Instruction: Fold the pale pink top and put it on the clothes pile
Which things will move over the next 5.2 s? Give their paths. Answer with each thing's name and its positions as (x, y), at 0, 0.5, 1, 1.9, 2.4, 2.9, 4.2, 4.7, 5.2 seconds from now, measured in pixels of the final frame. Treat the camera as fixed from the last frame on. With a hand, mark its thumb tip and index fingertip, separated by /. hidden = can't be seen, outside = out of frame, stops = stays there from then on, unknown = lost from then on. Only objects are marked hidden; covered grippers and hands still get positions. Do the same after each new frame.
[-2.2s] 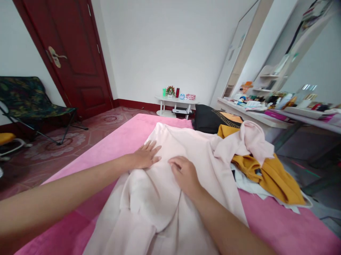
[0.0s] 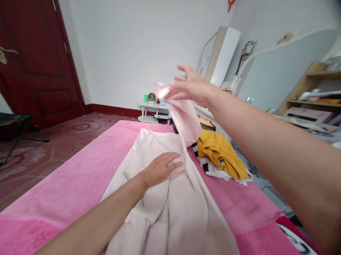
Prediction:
pale pink top: (167, 191) (164, 185) (168, 183) (152, 173) (152, 168) (152, 168) (147, 175) (155, 174) (159, 173)
left hand: (174, 168)/(184, 164) (156, 157)/(159, 147) (157, 143)/(154, 143) (133, 150)/(133, 140) (134, 148)/(133, 132) (133, 147)/(130, 132) (141, 115)/(139, 111) (158, 227)/(157, 219) (166, 152)/(164, 146)
right hand: (177, 84)/(182, 69) (203, 201)/(200, 181) (205, 207)/(193, 190) (171, 153)/(171, 151) (171, 134)/(170, 128) (166, 138)/(163, 133) (171, 138)/(167, 139) (169, 151)/(169, 146) (170, 152)/(169, 150)

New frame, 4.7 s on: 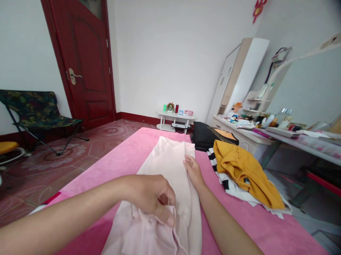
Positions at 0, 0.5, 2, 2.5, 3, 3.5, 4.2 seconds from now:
pale pink top: (170, 181) (173, 181) (167, 197) (163, 189) (167, 184) (177, 152) (178, 162)
left hand: (172, 230)/(171, 223) (181, 161)/(180, 155) (181, 185)/(176, 162) (122, 209)/(142, 201) (134, 226)/(149, 213) (166, 132)/(164, 132) (180, 150)/(181, 149)
right hand: (185, 161)/(185, 156) (186, 162)/(184, 160) (182, 174)/(182, 164) (208, 225)/(190, 208) (179, 214)/(173, 206) (195, 144)/(196, 139) (186, 141)/(185, 135)

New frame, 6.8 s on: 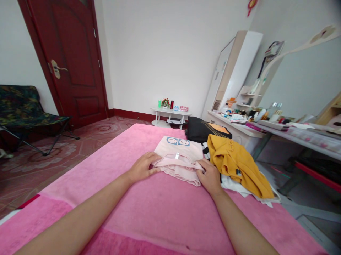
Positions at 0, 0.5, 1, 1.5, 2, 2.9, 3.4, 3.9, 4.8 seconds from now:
pale pink top: (178, 157) (178, 157) (178, 158) (178, 158) (179, 157) (179, 157) (185, 157) (179, 152) (212, 153)
left hand: (161, 170)/(163, 159) (156, 165)/(161, 160) (154, 165)/(161, 160) (154, 158)/(159, 159) (157, 167)/(158, 170) (165, 161)/(156, 152) (172, 165)/(175, 168) (192, 185)/(193, 186) (170, 159)/(169, 148)
right hand: (200, 169)/(194, 164) (199, 168)/(193, 164) (199, 168)/(194, 166) (200, 168)/(196, 167) (191, 173)/(193, 178) (192, 163)/(201, 156) (195, 158)/(194, 154) (178, 163)/(181, 152) unknown

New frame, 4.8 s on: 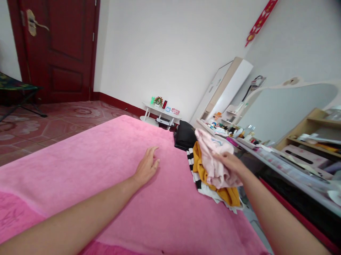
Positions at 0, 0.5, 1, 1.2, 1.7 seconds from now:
pale pink top: (199, 160) (213, 163) (216, 165) (216, 165) (215, 169)
left hand: (158, 159)/(159, 148) (157, 161)/(158, 149) (157, 162)/(158, 151) (156, 163)/(159, 152) (156, 165)/(160, 156)

